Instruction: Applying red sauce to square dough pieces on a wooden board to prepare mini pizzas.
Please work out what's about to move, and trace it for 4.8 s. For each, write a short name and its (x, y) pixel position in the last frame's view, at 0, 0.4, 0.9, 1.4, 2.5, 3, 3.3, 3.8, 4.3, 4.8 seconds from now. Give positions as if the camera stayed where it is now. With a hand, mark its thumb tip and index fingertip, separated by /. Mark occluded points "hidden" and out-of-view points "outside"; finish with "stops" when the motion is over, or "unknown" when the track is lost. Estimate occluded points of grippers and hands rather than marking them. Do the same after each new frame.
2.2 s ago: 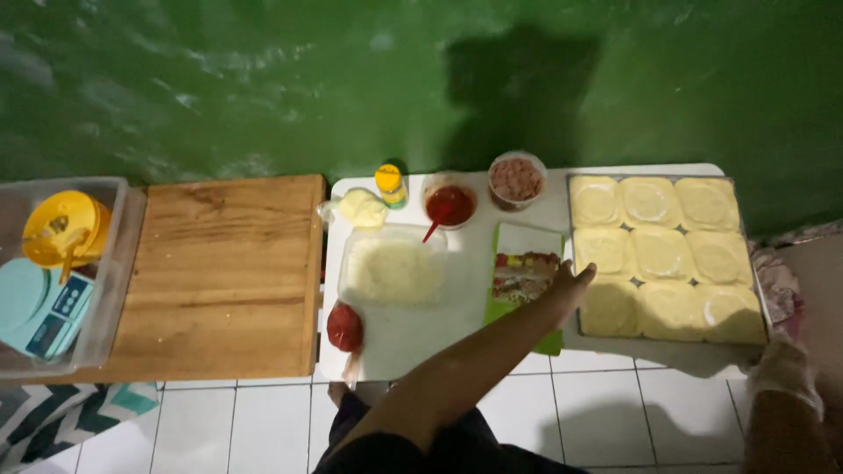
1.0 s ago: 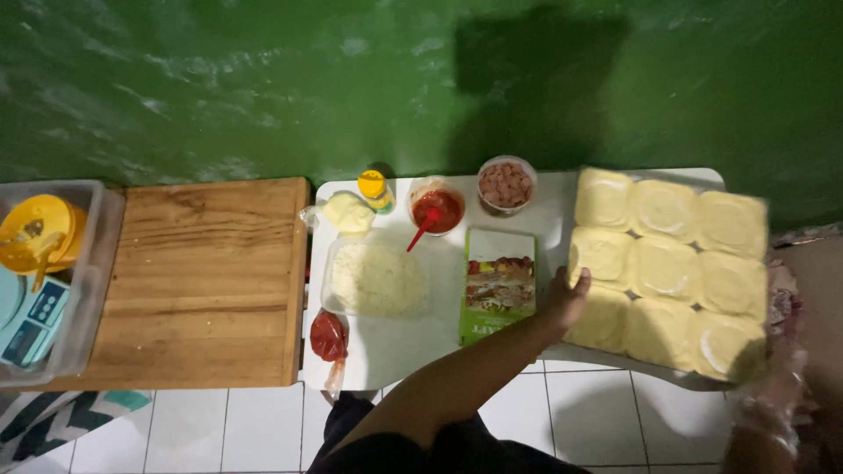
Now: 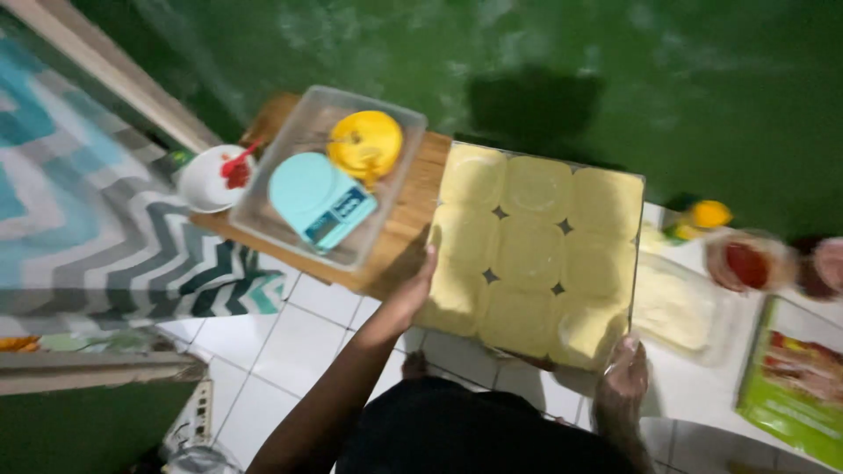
baking tray with nine dough squares: (529, 252) (474, 224) (452, 209) (416, 196) stops
red plastic sauce spoon: (688, 252) (688, 252) (688, 252) (688, 252) (666, 217) (661, 223) (658, 223) (686, 229) (689, 204) (411, 153)
left hand: (429, 250)/(436, 257) (407, 215)/(410, 223) (391, 217)/(388, 214) (348, 230)/(345, 218) (336, 266)/(321, 250) (340, 268)/(324, 251) (341, 268)/(323, 250) (341, 267)/(325, 247) (346, 266)/(334, 247) (360, 272)/(343, 243)
right hand: (612, 339)/(620, 329) (544, 307)/(551, 308) (523, 294)/(532, 280) (631, 250)/(678, 257) (685, 222)/(683, 209) (675, 238)/(679, 238) (682, 240)/(682, 240) (713, 253)/(709, 251) (724, 240)/(720, 236) (445, 165)/(441, 163)

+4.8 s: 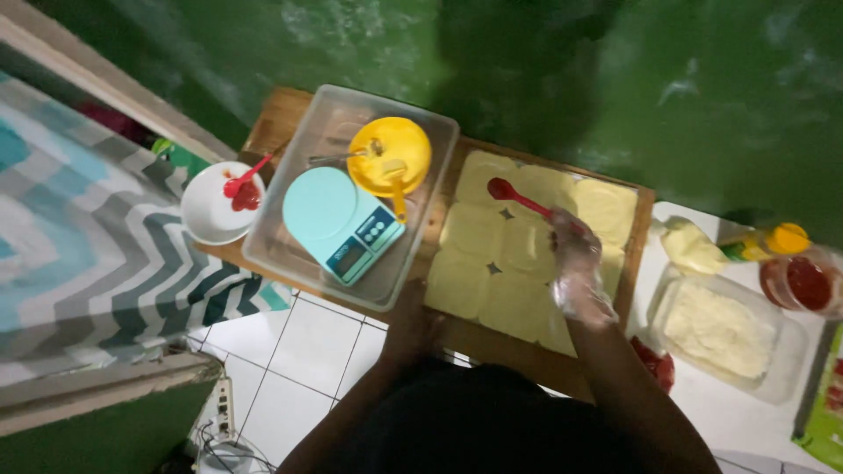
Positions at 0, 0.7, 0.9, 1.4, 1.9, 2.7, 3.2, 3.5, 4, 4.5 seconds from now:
red plastic sauce spoon: (526, 201) (493, 189) (500, 177) (486, 188) (491, 195) (501, 196) (519, 170) (510, 176) (504, 153) (484, 155)
right hand: (562, 219)/(553, 213) (548, 193)/(541, 192) (553, 189)/(544, 192) (541, 185)/(539, 190) (550, 187)/(543, 190) (563, 190)/(556, 191) (572, 168)/(568, 170) (558, 160)/(554, 166) (571, 144)/(566, 148) (545, 156)/(541, 160)

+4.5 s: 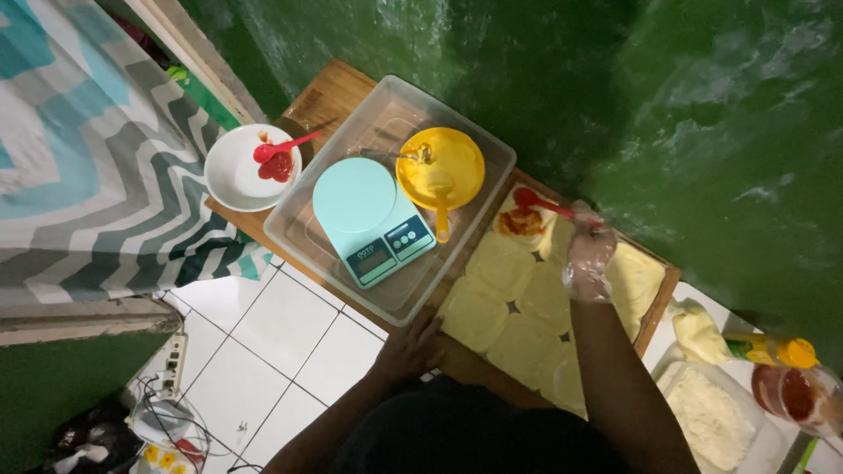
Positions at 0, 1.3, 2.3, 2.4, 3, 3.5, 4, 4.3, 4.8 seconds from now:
red plastic sauce spoon: (549, 205) (554, 237) (564, 225) (544, 228) (557, 206) (559, 202) (559, 197) (563, 199) (584, 218)
right hand: (587, 214)/(581, 215) (591, 235)/(588, 242) (605, 232)/(600, 234) (590, 236)/(584, 238) (591, 218)/(588, 220) (595, 205)/(589, 208) (593, 209)/(594, 205) (595, 208)/(596, 214) (632, 223)/(624, 228)

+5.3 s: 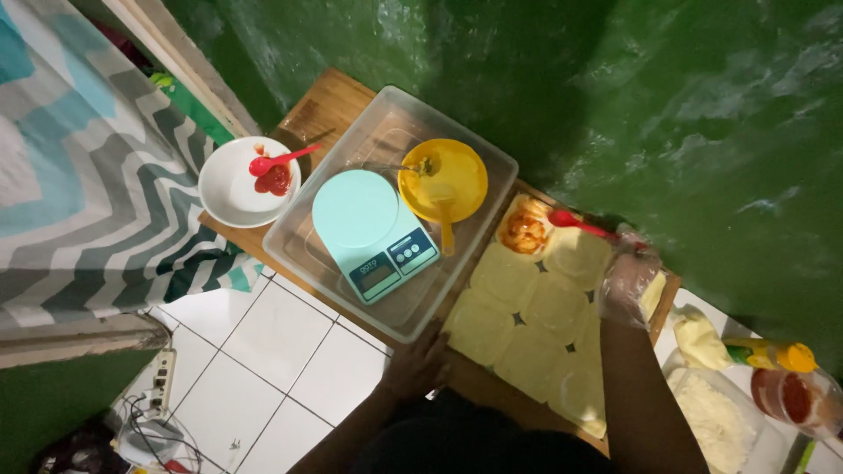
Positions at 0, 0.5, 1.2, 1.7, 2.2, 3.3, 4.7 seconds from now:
red plastic sauce spoon: (584, 226) (568, 223) (585, 238) (571, 259) (560, 252) (556, 226) (569, 220)
right hand: (597, 226)/(594, 227) (621, 233)/(614, 238) (628, 240)/(623, 242) (614, 266)/(610, 267) (609, 254)/(607, 254) (597, 242)/(593, 239) (607, 234)/(602, 238)

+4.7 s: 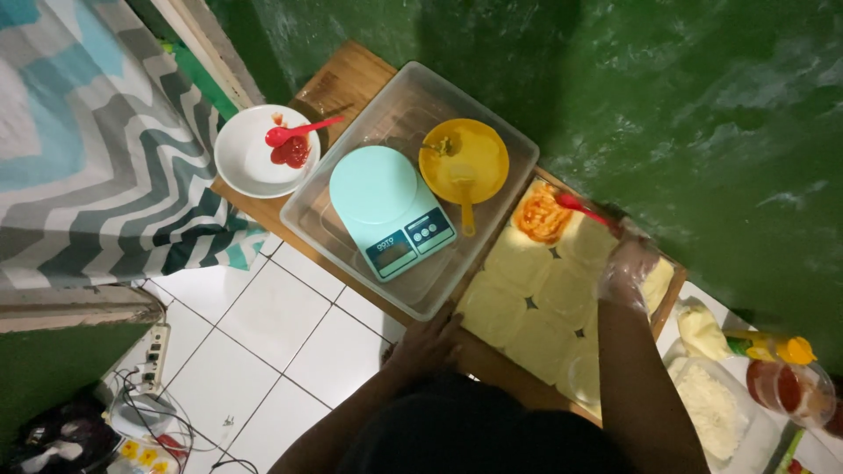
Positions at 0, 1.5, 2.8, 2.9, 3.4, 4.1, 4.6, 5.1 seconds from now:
red plastic sauce spoon: (587, 212) (553, 231) (592, 205) (584, 196) (601, 203) (606, 207) (778, 353) (822, 411)
left hand: (462, 351)/(460, 315) (467, 349)/(465, 316) (467, 349)/(465, 317) (467, 350)/(465, 316) (465, 346)/(463, 311) (465, 345)/(464, 311) (441, 343)/(442, 311) (445, 342)/(448, 310)
right hand: (626, 227)/(620, 231) (593, 238)/(584, 238) (626, 211)/(624, 207) (623, 206)/(624, 204) (649, 221)/(646, 216) (652, 212)/(641, 209) (818, 409)/(809, 402) (833, 434)/(834, 422)

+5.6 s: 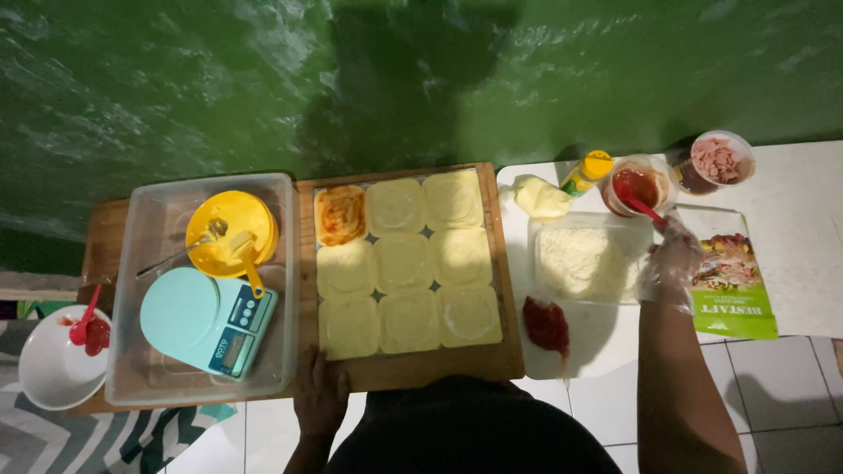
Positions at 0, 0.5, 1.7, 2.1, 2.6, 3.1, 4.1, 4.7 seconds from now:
red plastic sauce spoon: (641, 207) (679, 204) (452, 201) (450, 201) (442, 197) (424, 209) (468, 175) (417, 182)
left hand: (343, 373)/(320, 351) (352, 372)/(329, 346) (366, 372)/(341, 345) (364, 371)/(342, 346) (366, 373)/(343, 346) (365, 372)/(343, 346) (360, 371)/(337, 347) (359, 374)/(336, 349)
right hand: (668, 227)/(661, 218) (710, 239)/(698, 233) (486, 214)/(488, 206) (480, 203)/(478, 209) (479, 197)/(477, 198) (464, 193)/(459, 201) (503, 163)/(507, 166) (464, 168)/(459, 169)

